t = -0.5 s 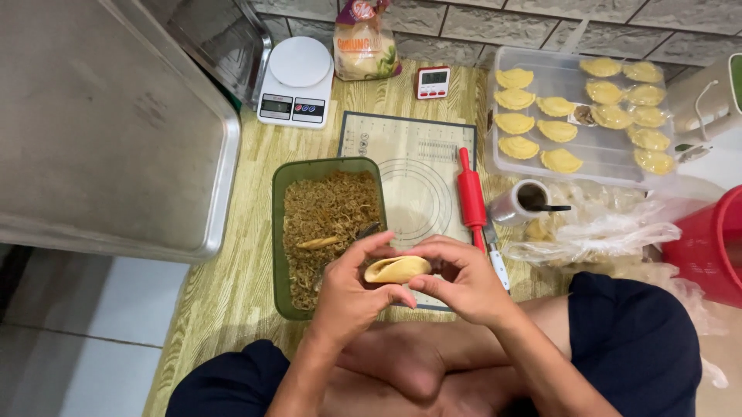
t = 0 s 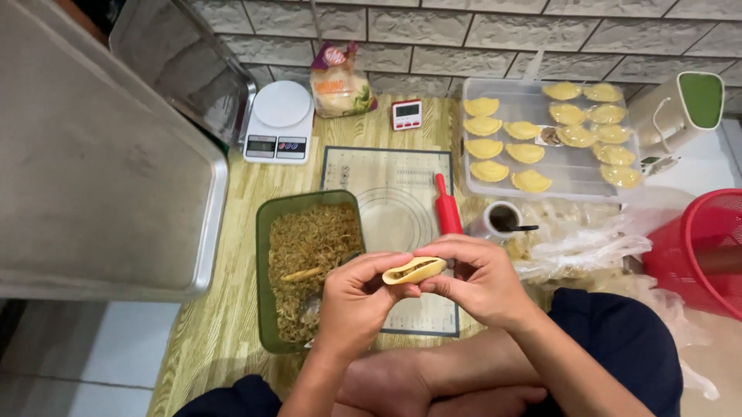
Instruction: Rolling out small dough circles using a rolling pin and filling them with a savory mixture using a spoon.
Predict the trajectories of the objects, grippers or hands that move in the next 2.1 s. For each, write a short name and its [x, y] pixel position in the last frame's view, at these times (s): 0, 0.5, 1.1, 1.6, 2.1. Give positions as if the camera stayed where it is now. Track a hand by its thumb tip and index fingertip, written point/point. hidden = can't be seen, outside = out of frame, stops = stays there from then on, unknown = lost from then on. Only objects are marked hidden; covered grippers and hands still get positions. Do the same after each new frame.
filled yellow dough wrapper: [414, 271] [423, 259] [411, 255] [412, 261] [416, 262]
left hand: [411, 287]/[412, 260] [422, 272]/[420, 242] [410, 267]/[412, 246] [425, 280]/[415, 247] [425, 279]/[423, 248]
right hand: [425, 289]/[417, 257] [432, 276]/[426, 245] [429, 265]/[422, 249] stops

